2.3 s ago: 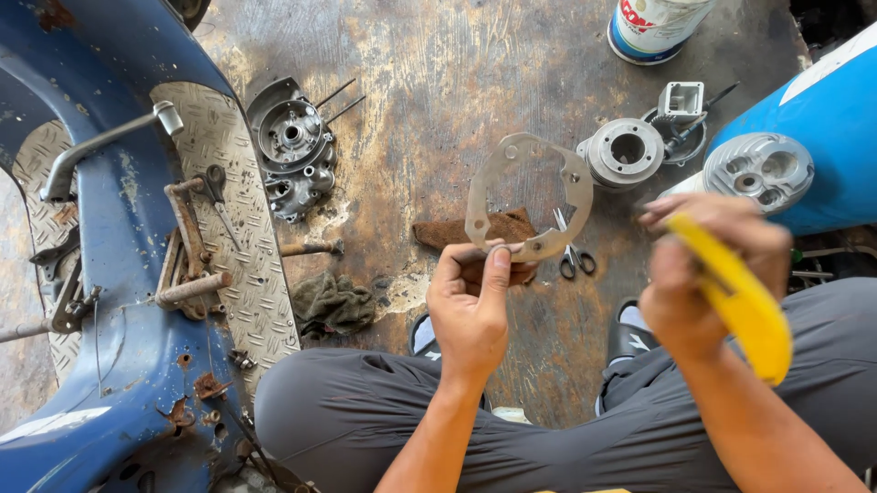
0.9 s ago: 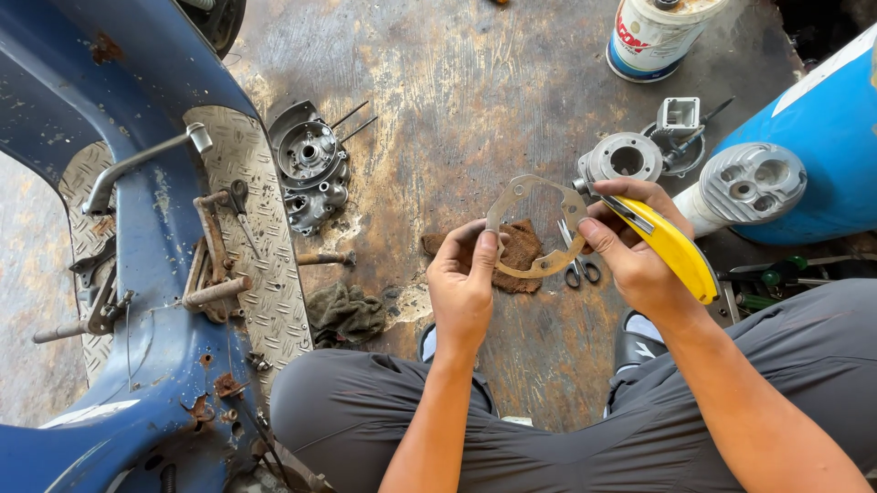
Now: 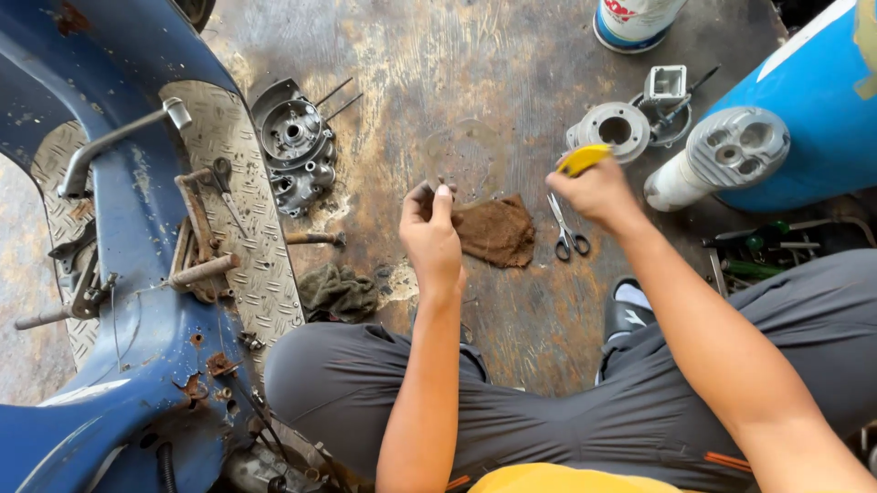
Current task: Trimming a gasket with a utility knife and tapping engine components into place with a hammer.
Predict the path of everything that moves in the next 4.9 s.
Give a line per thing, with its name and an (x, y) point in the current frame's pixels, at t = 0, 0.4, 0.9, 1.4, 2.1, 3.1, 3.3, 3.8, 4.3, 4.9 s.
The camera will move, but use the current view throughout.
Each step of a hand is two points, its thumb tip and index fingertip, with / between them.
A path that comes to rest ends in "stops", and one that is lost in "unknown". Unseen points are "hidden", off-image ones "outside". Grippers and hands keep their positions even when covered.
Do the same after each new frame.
thin metal ring gasket: (462, 164) (453, 173) (455, 179) (479, 181) (514, 216) (539, 203) (532, 189) (534, 178) (501, 182) (499, 92)
yellow utility knife: (584, 159) (508, 217) (504, 223) (515, 265) stops
left hand: (446, 187)/(441, 182) (428, 194)/(429, 191) (430, 201)/(432, 199) (446, 201)/(446, 197) (475, 190)/(479, 190) (500, 232)/(492, 208) (487, 218)/(479, 199) (487, 212)/(492, 211) (456, 200)/(463, 204) (453, 110)/(458, 115)
right hand: (549, 185)/(556, 172) (509, 247)/(523, 229) (515, 242)/(525, 229) (493, 102)/(490, 129) (545, 192)/(537, 191) (576, 226)/(579, 204) (567, 200)/(573, 220) (562, 203)/(565, 225) (506, 219)/(516, 157) (540, 72)/(532, 80)

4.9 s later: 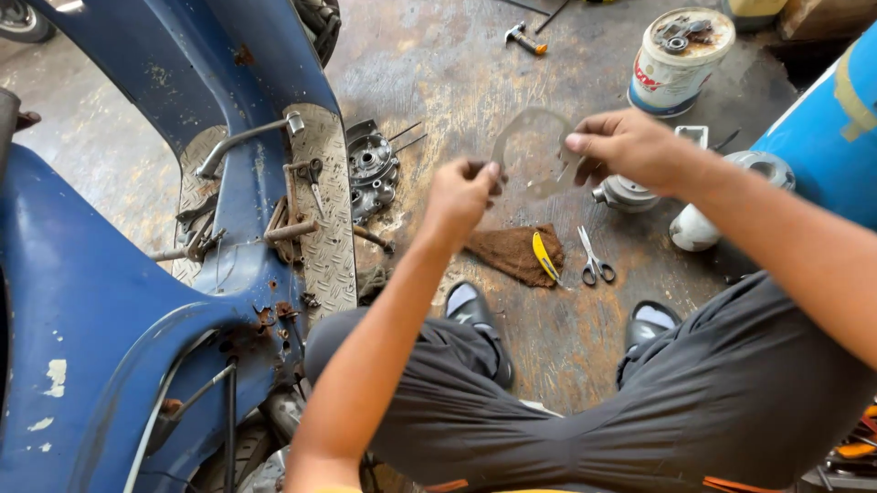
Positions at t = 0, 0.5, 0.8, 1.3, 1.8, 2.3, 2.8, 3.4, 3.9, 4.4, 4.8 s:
thin metal ring gasket: (536, 153) (512, 177) (467, 198) (456, 229) (458, 240) (446, 216) (460, 224) (474, 195) (437, 158) (460, 124) (457, 116)
small claw hammer with black and yellow handle: (525, 41) (525, 41) (525, 41) (525, 41) (525, 41) (459, 121) (476, 108) (469, 108) (407, 58) (417, 47) (415, 49)
left hand: (497, 166)/(500, 170) (476, 182)/(475, 186) (433, 191)/(439, 203) (430, 231)/(430, 229) (438, 246)/(437, 244) (429, 217)/(427, 213) (444, 224)/(443, 222) (460, 194)/(455, 188) (436, 173)/(421, 160) (458, 141)/(446, 132) (456, 130)/(444, 124)
right hand: (571, 139)/(565, 145) (548, 172)/(545, 190) (495, 200)/(492, 202) (484, 232)/(471, 215) (482, 231)/(480, 223) (506, 230)/(512, 205) (519, 199)/(519, 201) (511, 179)/(512, 177) (456, 152)/(457, 142) (461, 128)/(463, 125) (455, 117)/(458, 115)

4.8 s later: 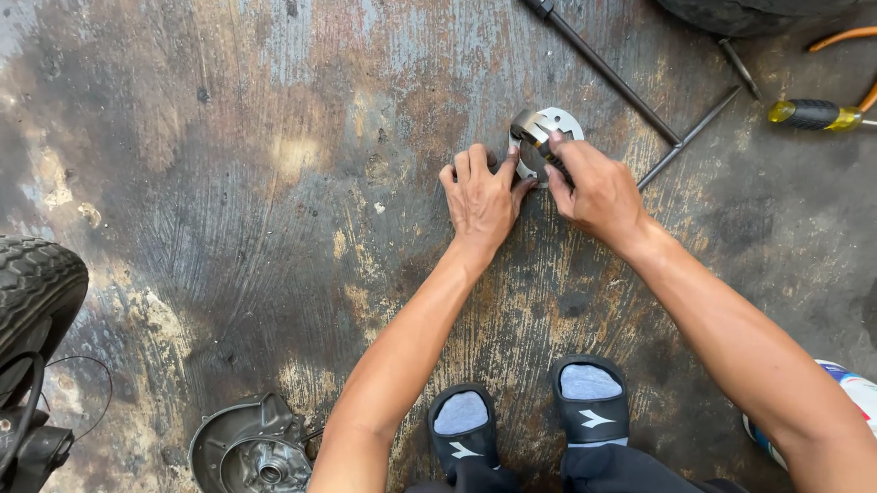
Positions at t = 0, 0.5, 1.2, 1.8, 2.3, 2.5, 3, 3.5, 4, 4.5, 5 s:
thin metal ring gasket: (548, 142) (532, 148) (526, 187) (525, 207) (532, 210) (531, 212) (527, 211) (523, 214) stops
small claw hammer with black and yellow handle: (551, 152) (514, 97) (487, 114) (508, 126) (540, 144) (547, 139) (560, 152) (543, 151) (540, 148) (526, 153) (489, 144)
left hand: (534, 177)/(513, 150) (524, 178)/(503, 153) (523, 212)/(503, 188) (519, 231)/(501, 211) (522, 235)/(513, 206) (519, 234)/(537, 200) (528, 235)/(542, 209) (525, 238)/(539, 213) (521, 242)/(528, 209) (509, 240)/(494, 212) (509, 240)/(493, 221)
right hand: (546, 165)/(554, 157) (536, 159)/(541, 147) (533, 188)/(541, 177) (551, 195)/(555, 187) (561, 212)/(566, 200) (562, 212)/(568, 198) (571, 220)/(579, 212) (557, 220)/(563, 211) (553, 221)/(559, 208) (545, 228)/(549, 220) (523, 226)/(528, 219)

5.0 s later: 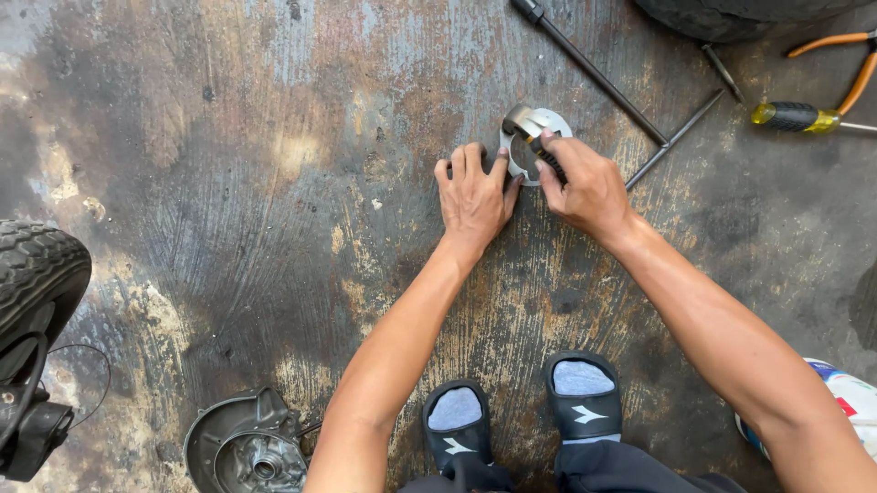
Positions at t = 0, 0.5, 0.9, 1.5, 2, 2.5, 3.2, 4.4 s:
thin metal ring gasket: (534, 147) (531, 152) (537, 141) (537, 139) (536, 137) (551, 118) (549, 116) (553, 123)
small claw hammer with black and yellow handle: (540, 147) (546, 142) (559, 182) (553, 184) (614, 163) (607, 164) (599, 161) (608, 135)
left hand: (520, 174)/(503, 151) (512, 172)/(501, 152) (510, 151)/(504, 127) (510, 145)/(503, 123) (507, 142)/(506, 114) (549, 148)/(557, 94) (545, 145)/(556, 92) (558, 149)/(550, 98)
right hand: (539, 160)/(546, 151) (546, 157)/(555, 143) (562, 198)/(569, 189) (562, 198)/(558, 184) (607, 180)/(622, 168) (607, 180)/(616, 168) (603, 175)/(607, 167) (607, 148)/(614, 142)

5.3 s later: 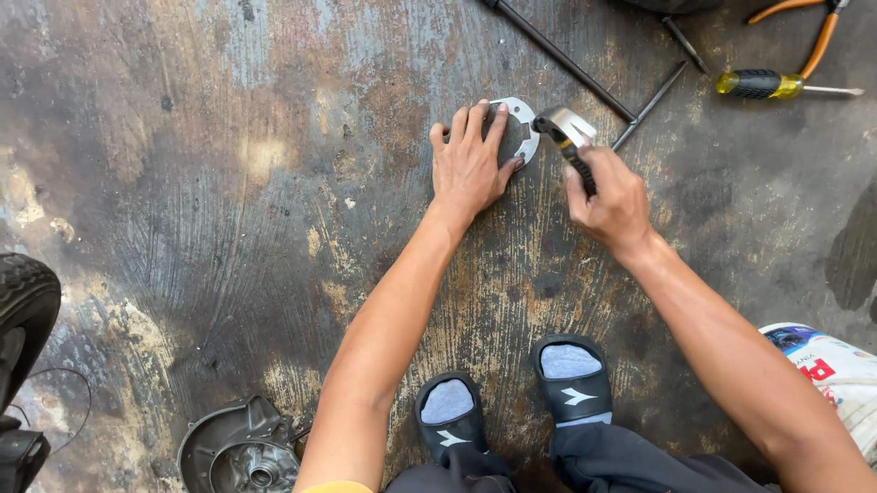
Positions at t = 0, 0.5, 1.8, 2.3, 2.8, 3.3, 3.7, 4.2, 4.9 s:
thin metal ring gasket: (507, 134) (500, 141) (495, 175) (503, 148) (502, 155) (502, 158) stops
small claw hammer with black and yellow handle: (573, 151) (563, 153) (630, 110) (591, 136) (537, 166) (527, 179) (513, 183) (523, 181) (497, 161)
left hand: (519, 159)/(503, 107) (509, 161)/(488, 114) (511, 210)/(506, 213) (490, 173)/(481, 127) (491, 180)/(479, 133) stops
right hand: (568, 167)/(577, 158) (581, 160)/(587, 150) (609, 161)/(625, 143) (565, 196)/(578, 184) (557, 206)/(564, 195) (556, 202)/(565, 192) (547, 201)/(555, 191) (550, 199)/(560, 190) (541, 172)/(548, 162)

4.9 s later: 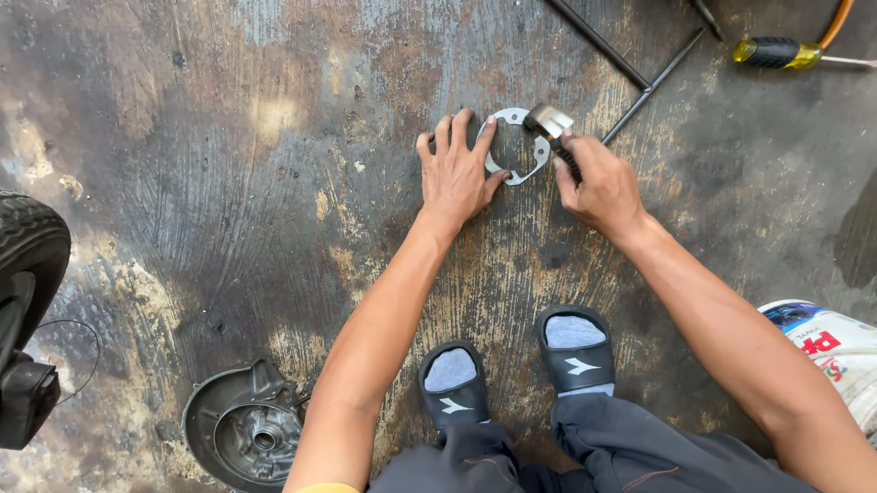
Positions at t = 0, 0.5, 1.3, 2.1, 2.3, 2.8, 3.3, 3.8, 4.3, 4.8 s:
thin metal ring gasket: (515, 147) (514, 144) (511, 135) (515, 125) (522, 123) (529, 135) (558, 114) (545, 112) (541, 115) (562, 154)
small claw hammer with black and yellow handle: (558, 144) (543, 132) (549, 103) (649, 107) stops
left hand: (504, 172)/(490, 121) (501, 169)/(482, 121) (504, 161)/(475, 118) (501, 154)/(484, 88) (511, 125)/(505, 77) (501, 121)/(493, 108) (530, 141)/(524, 105) (509, 120)/(512, 116) (501, 122)/(503, 121) (446, 132)/(468, 121)
right hand: (561, 158)/(568, 147) (546, 148)/(553, 135) (541, 129)/(545, 122) (610, 140)/(622, 116) (609, 156)/(613, 126) (550, 131)/(565, 112) (582, 129)/(589, 120) (576, 124)/(587, 97) (572, 121)/(581, 99) (611, 126)/(602, 145)

